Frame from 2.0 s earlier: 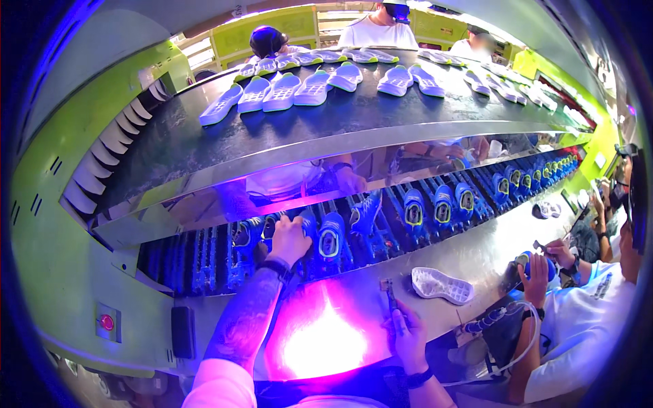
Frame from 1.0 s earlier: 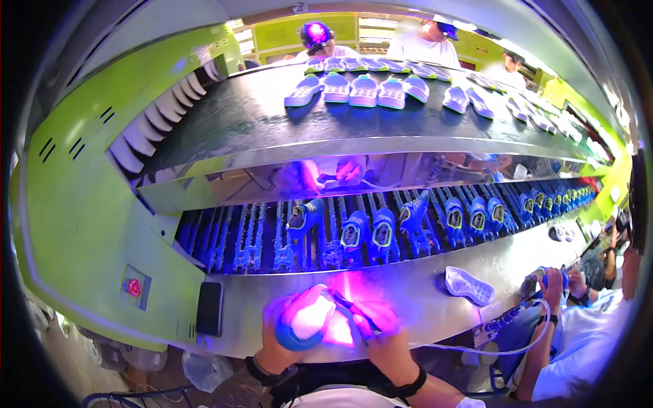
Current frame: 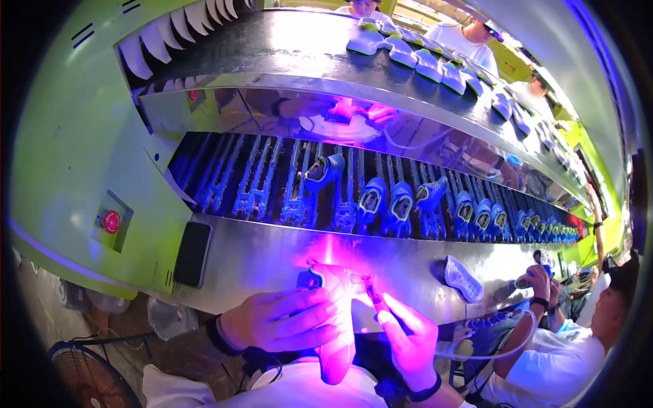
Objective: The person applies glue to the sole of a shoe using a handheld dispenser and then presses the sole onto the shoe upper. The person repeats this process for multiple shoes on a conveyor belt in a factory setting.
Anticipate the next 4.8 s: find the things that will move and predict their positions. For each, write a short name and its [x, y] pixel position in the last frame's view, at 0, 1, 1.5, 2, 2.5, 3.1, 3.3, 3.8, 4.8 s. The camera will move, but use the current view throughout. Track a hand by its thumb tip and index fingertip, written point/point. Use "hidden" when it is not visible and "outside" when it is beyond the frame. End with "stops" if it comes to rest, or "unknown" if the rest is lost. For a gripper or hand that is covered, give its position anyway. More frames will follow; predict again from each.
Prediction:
blue shoe upper with yellow-green collar: [333, 320] [320, 301] [310, 288] [300, 313] [301, 312] [296, 303] [289, 304] [272, 283] [263, 284]
handheld glue dispenser with hose: [380, 304] [374, 330] [373, 326] [374, 316] [358, 309] [353, 335] [349, 306] [341, 323] [323, 302]
left hand: [315, 327]/[331, 323] [295, 307]/[314, 293] [300, 294]/[313, 263] [291, 334]/[308, 286] [296, 345]/[301, 294] [298, 336]/[303, 281] [289, 338]/[292, 275] [277, 296]/[271, 251] [250, 268]/[273, 275]
right hand: [382, 316]/[387, 294] [375, 339]/[378, 321] [375, 338]/[382, 322] [379, 328]/[383, 313] [361, 323]/[364, 304] [352, 341]/[358, 325] [352, 319]/[358, 301] [343, 333]/[346, 317] [338, 316]/[336, 303]

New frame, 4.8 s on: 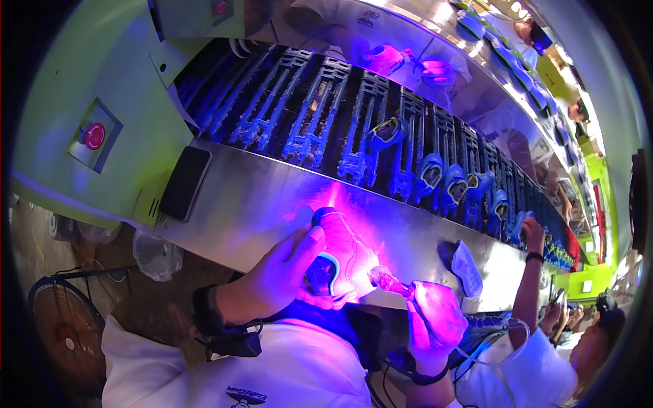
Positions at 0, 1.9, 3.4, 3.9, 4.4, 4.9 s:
blue shoe upper with yellow-green collar: [337, 260] [422, 162] [415, 178] stops
handheld glue dispenser with hose: [398, 287] [393, 256] [425, 283] stops
left hand: [314, 235]/[331, 243] [395, 168]/[394, 141] [200, 207]/[199, 199] [203, 204]/[200, 195] [211, 207]/[209, 200] [212, 208]/[209, 199]
right hand: [408, 303]/[414, 291] [395, 265]/[398, 253] [367, 202]/[374, 179] [327, 155]/[320, 148] [326, 163]/[316, 155] [325, 161]/[314, 155]

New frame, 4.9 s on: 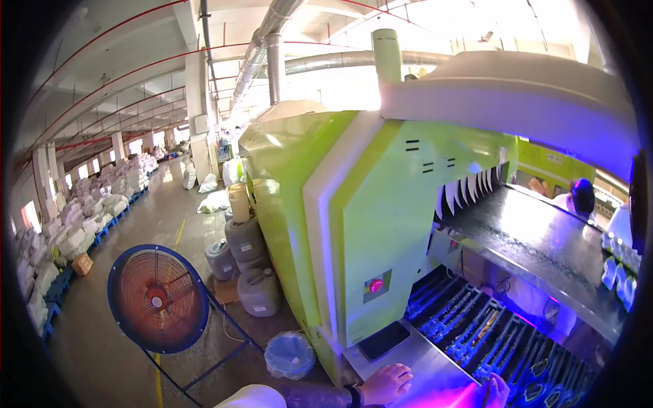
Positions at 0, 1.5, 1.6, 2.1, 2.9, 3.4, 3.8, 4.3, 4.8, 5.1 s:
left hand: [408, 384]/[408, 378] [404, 368]/[404, 365] [437, 356]/[438, 360] [451, 342]/[457, 346] [448, 349]/[455, 349] [448, 347]/[456, 348] [448, 346]/[456, 348] [449, 345]/[456, 345] [440, 334]/[449, 336] [446, 343]/[453, 343]
right hand: [493, 381]/[488, 375] [483, 373]/[482, 367] [485, 374]/[485, 367] [481, 373]/[481, 366] [479, 371]/[478, 364] [478, 370]/[478, 363] [483, 371]/[479, 366] [499, 373]/[491, 366] [499, 373]/[494, 364] [482, 369]/[478, 365]

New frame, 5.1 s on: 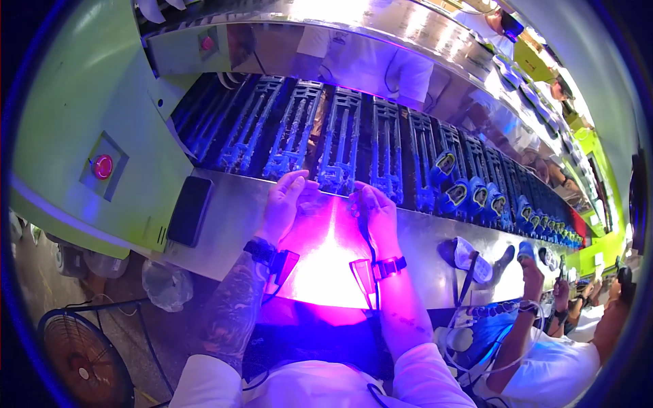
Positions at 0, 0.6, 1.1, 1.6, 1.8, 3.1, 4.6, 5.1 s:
left hand: [300, 178]/[308, 173] [295, 178]/[303, 172] [290, 176]/[298, 171] [265, 167]/[281, 165] [257, 164]/[276, 163] [278, 177]/[286, 172] [253, 169]/[264, 163] [247, 169]/[258, 163]
right hand: [366, 188]/[356, 184] [389, 186]/[376, 177] [396, 184]/[380, 174] [392, 183]/[376, 173] [392, 182]/[375, 173] [423, 190]/[383, 148] outside outside

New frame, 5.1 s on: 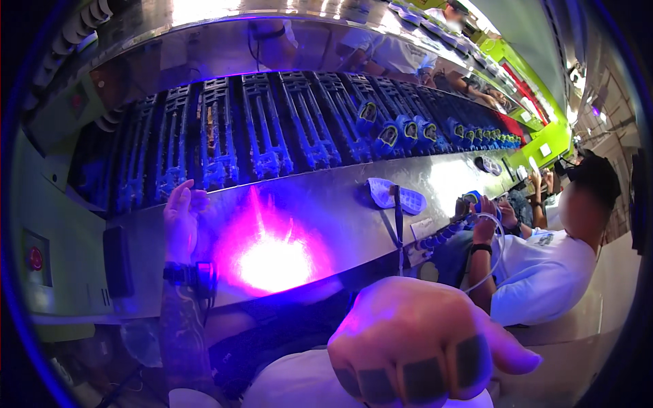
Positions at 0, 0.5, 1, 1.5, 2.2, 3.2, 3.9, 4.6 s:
left hand: [185, 191]/[192, 181] [178, 193]/[186, 183] [175, 195]/[183, 186] [176, 193]/[184, 184] [162, 193]/[170, 184] [151, 205]/[159, 197] [153, 208]/[162, 199] [157, 208]/[163, 198]
right hand: [537, 361]/[455, 365] [519, 354]/[431, 367] [470, 361]/[381, 371] [308, 187]/[304, 223] [285, 206]/[287, 231] [262, 220]/[268, 243] [256, 218]/[262, 244] [269, 214]/[268, 240]

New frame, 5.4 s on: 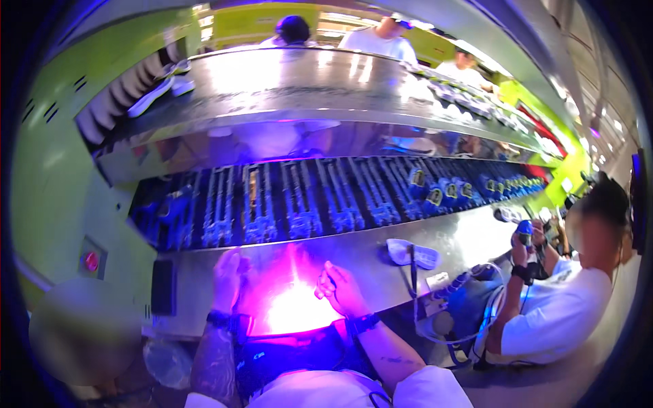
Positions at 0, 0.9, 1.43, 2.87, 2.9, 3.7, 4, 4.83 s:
handheld glue dispenser with hose: [413, 269] [409, 272] [405, 265] [356, 264] [355, 263] [345, 266] [341, 266] [332, 268]
left hand: [236, 256]/[240, 250] [228, 244]/[234, 242] [204, 235]/[211, 230] [214, 241]/[218, 235] [214, 242]/[217, 236] [207, 241]/[211, 237] [203, 241]/[208, 236] [198, 239]/[201, 234]
right hand: [329, 264]/[328, 280] [404, 278]/[412, 272] [402, 270]/[410, 261] [355, 273]/[356, 265] [354, 273]/[355, 266] [341, 275]/[346, 268] [337, 276]/[343, 269] [328, 276]/[334, 266]

